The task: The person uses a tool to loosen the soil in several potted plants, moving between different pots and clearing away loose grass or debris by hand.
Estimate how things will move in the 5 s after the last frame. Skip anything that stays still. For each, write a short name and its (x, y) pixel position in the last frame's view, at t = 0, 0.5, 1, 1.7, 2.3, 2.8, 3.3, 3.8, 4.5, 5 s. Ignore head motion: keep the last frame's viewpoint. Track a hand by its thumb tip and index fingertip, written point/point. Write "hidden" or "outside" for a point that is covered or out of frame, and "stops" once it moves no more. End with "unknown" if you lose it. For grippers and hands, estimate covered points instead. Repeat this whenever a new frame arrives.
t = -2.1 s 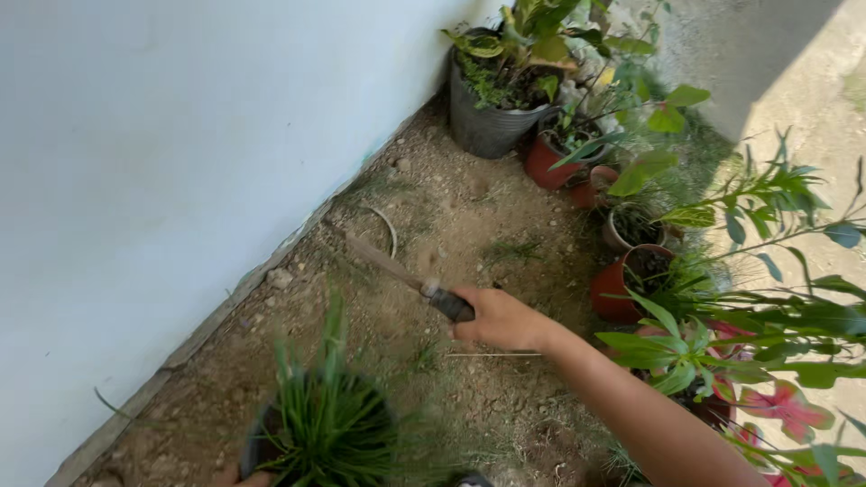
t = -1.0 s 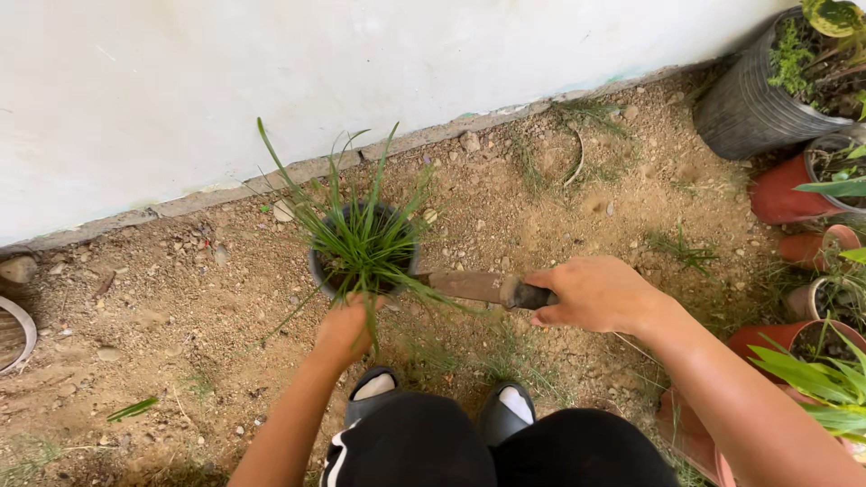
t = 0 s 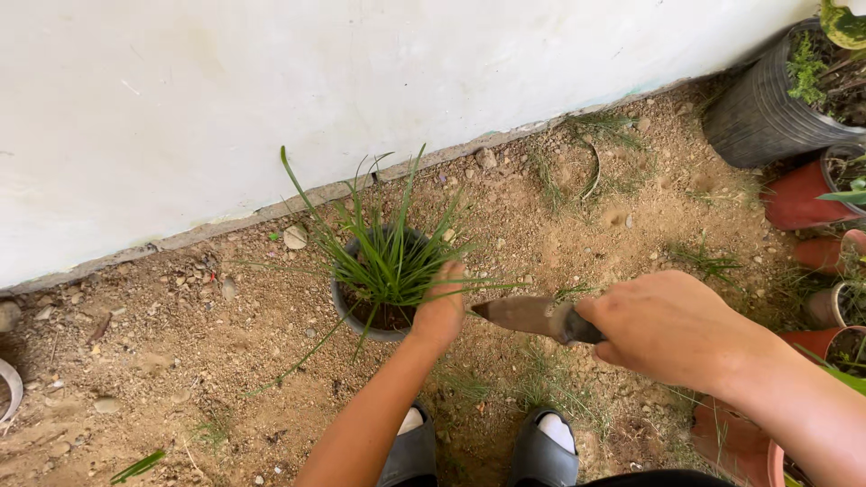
large knife with wooden handle: (544, 317) (558, 318) (550, 302) (444, 325) (447, 325) (448, 320) (454, 327) (477, 329) (478, 294) (470, 293)
gray pot with grass-like plant: (387, 281) (387, 281) (387, 281) (376, 272) (392, 270) (386, 270) (387, 269) (401, 268) (394, 269) (401, 275)
left hand: (459, 299)/(472, 261) (425, 271)/(415, 261) (325, 324)/(336, 314) (355, 320)/(331, 313) (386, 316)/(398, 312) (351, 313)/(350, 305) (371, 318)/(369, 316) (390, 316)/(382, 311) (386, 312)/(388, 313) (360, 299)/(341, 280)
right hand: (598, 352)/(596, 323) (609, 357)/(611, 328) (613, 345)/(594, 303) (476, 354)/(462, 306) (489, 339)/(480, 310) (482, 341)/(472, 305) (490, 352)/(477, 313) (493, 340)/(488, 312) (511, 312)/(503, 284) (501, 297)/(514, 299)

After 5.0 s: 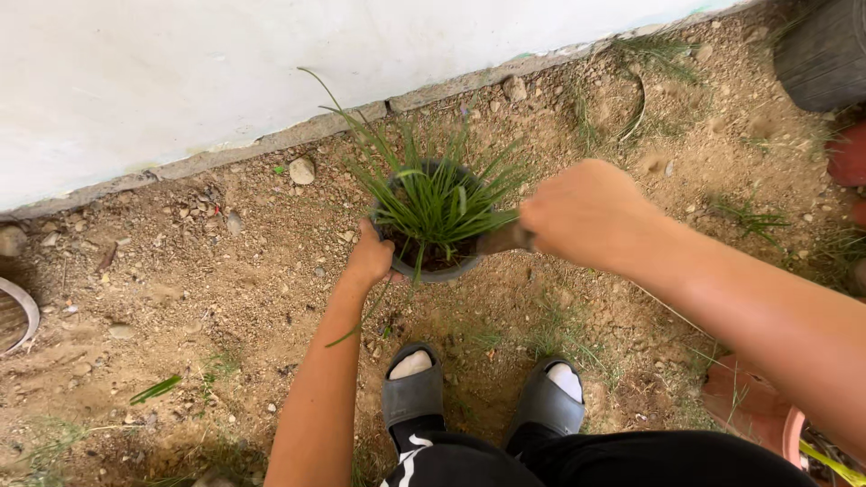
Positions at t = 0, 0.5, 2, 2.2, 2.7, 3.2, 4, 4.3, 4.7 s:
large knife with wooden handle: (509, 238) (521, 247) (530, 219) (553, 199) (545, 189) (534, 138) (531, 109) (538, 100) (528, 124)
left hand: (387, 243)/(368, 223) (409, 264)/(397, 280) (361, 265)/(356, 241) (356, 228)/(346, 207) (440, 164)/(430, 151) (494, 277)/(497, 244) (478, 279)/(484, 247) (402, 258)/(383, 218) (388, 236)/(371, 210)
right hand: (544, 245)/(557, 248) (561, 260)/(584, 251) (556, 233)/(554, 226) (584, 214)/(572, 188) (537, 187)/(539, 171) (533, 144)/(496, 121) (487, 149)/(463, 139) (487, 149)/(478, 143) (479, 174)/(469, 160)

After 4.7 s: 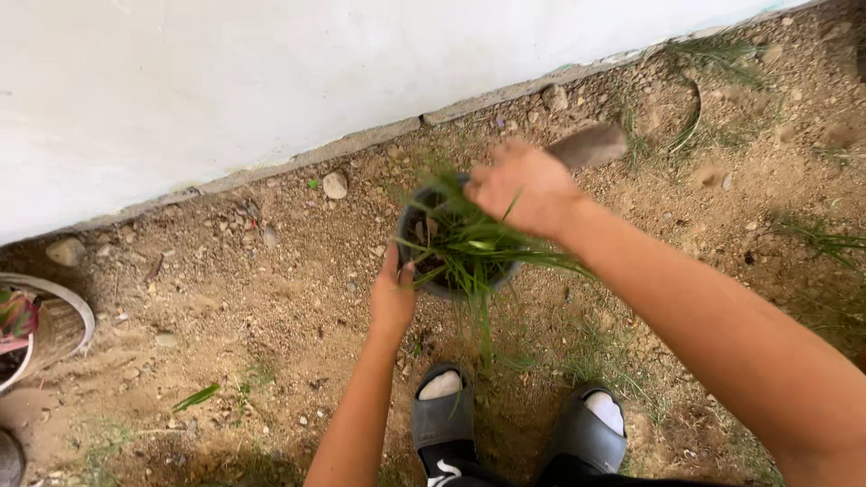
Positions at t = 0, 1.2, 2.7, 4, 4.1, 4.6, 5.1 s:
large knife with wooden handle: (555, 157) (584, 192) (688, 217) (579, 266) (563, 272) (545, 283) (542, 293)
left hand: (410, 263)/(394, 236) (416, 277)/(389, 254) (487, 251)/(473, 204) (442, 309)/(399, 236) (465, 295)/(417, 222) (442, 230)/(430, 215) (398, 234)/(387, 219)
right hand: (503, 206)/(493, 192) (537, 212)/(523, 188) (660, 202)/(680, 221) (570, 293)/(536, 266) (545, 292)/(515, 267) (533, 296)/(505, 267) (553, 301)/(516, 277)

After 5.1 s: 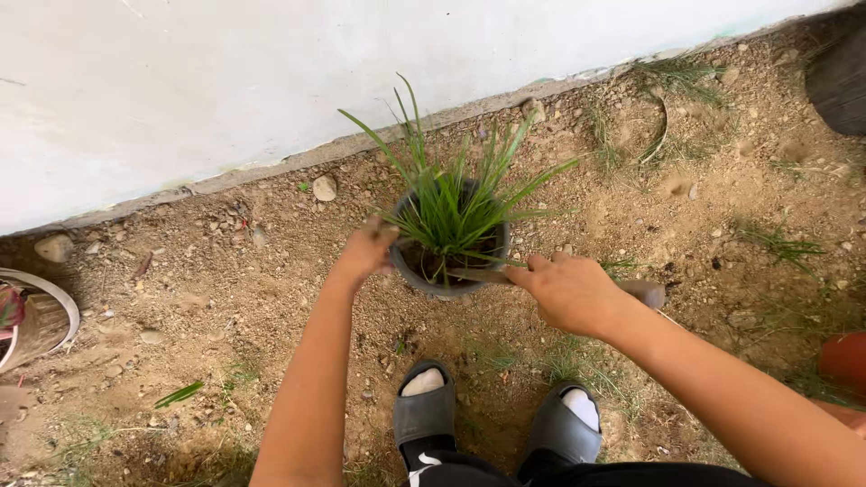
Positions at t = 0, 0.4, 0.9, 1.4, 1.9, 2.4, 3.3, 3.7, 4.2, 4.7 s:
large knife with wooden handle: (530, 281) (548, 283) (515, 293) (520, 280) (501, 291) (568, 238) (550, 262) (552, 241) (571, 269) (568, 276)
left hand: (389, 226)/(379, 211) (429, 267)/(431, 265) (427, 273)/(437, 269) (422, 267)/(433, 264) (424, 270)/(426, 257) (422, 271)/(433, 277) (420, 267)/(387, 237) (421, 266)/(391, 235) (408, 273)/(378, 245) (444, 276)/(422, 267)
right hand: (542, 289)/(505, 266) (583, 300)/(531, 288) (537, 321)/(504, 286) (558, 303)/(520, 281) (521, 320)/(494, 287) (564, 268)/(556, 254) (542, 265)/(539, 236) (544, 256)/(539, 220) (587, 313)/(570, 261) (588, 328)/(577, 275)

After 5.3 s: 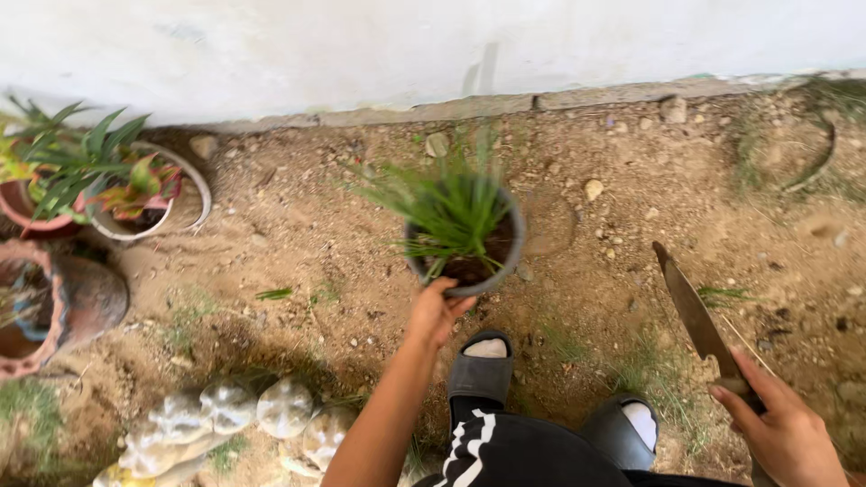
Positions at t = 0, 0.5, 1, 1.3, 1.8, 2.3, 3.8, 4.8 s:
large knife with wooden handle: (706, 335) (657, 325) (659, 340) (680, 351) (808, 378) outside (596, 308) (749, 395)
gray pot with grass-like plant: (463, 234) (212, 274) (222, 251) (213, 269) (262, 260) stops
terracotta pot with green and pink leafy plants: outside outside outside outside outside outside (811, 274) (635, 248)
left hand: (453, 283)/(451, 279) (246, 295)/(251, 292) (233, 294)/(243, 289) (208, 304)/(232, 297) (472, 296)/(474, 287) (529, 311)/(532, 304) (621, 296)/(627, 284) (542, 240)/(543, 231)
right hand: (717, 399)/(736, 349) (673, 383)/(684, 342) (678, 398)/(685, 355) (693, 397)/(714, 364) (781, 440)/(841, 412) outside (674, 329)/(663, 299) (746, 462)/(766, 430)

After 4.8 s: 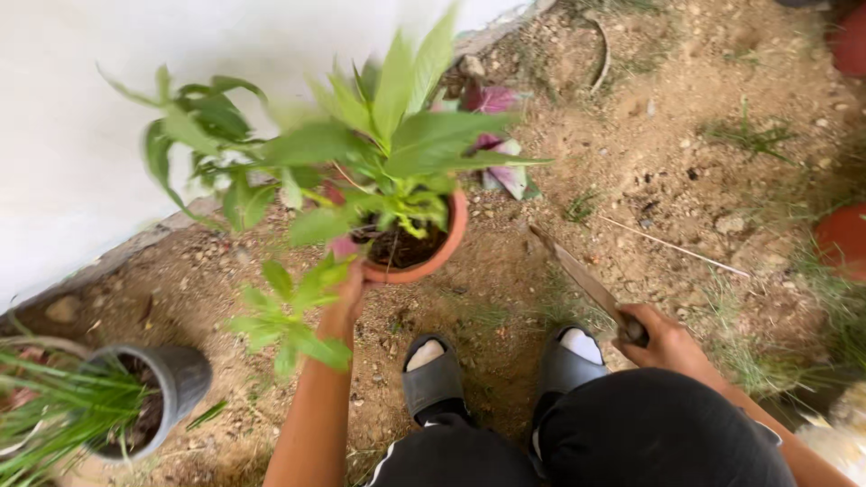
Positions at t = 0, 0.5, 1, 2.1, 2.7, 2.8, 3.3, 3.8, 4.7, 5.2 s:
large knife with wooden handle: (595, 288) (552, 221) (505, 215) (478, 260) (441, 259) (428, 268) (449, 264) (443, 257) (412, 260) (437, 255)
terracotta pot with green and pink leafy plants: (402, 223) (384, 229) (365, 225) (365, 225) (365, 225) (365, 225) (365, 225) (365, 225) (365, 225) (356, 233)
left hand: (366, 243)/(367, 234) (348, 293)/(352, 286) (287, 199)/(287, 187) (383, 258)/(376, 254) (259, 394)/(259, 397) (254, 380)/(248, 367) (397, 237)/(384, 213) (392, 232)/(385, 213) (285, 355)/(281, 357) (363, 260)/(362, 249)
right hand: (614, 345)/(618, 310) (536, 238)/(526, 202) (513, 236)/(494, 195) (530, 272)/(528, 263) (483, 274)/(465, 257) (472, 277)/(448, 255) (480, 273)/(462, 254) (499, 280)/(503, 280) (455, 222)/(441, 224) (477, 275)/(460, 251)

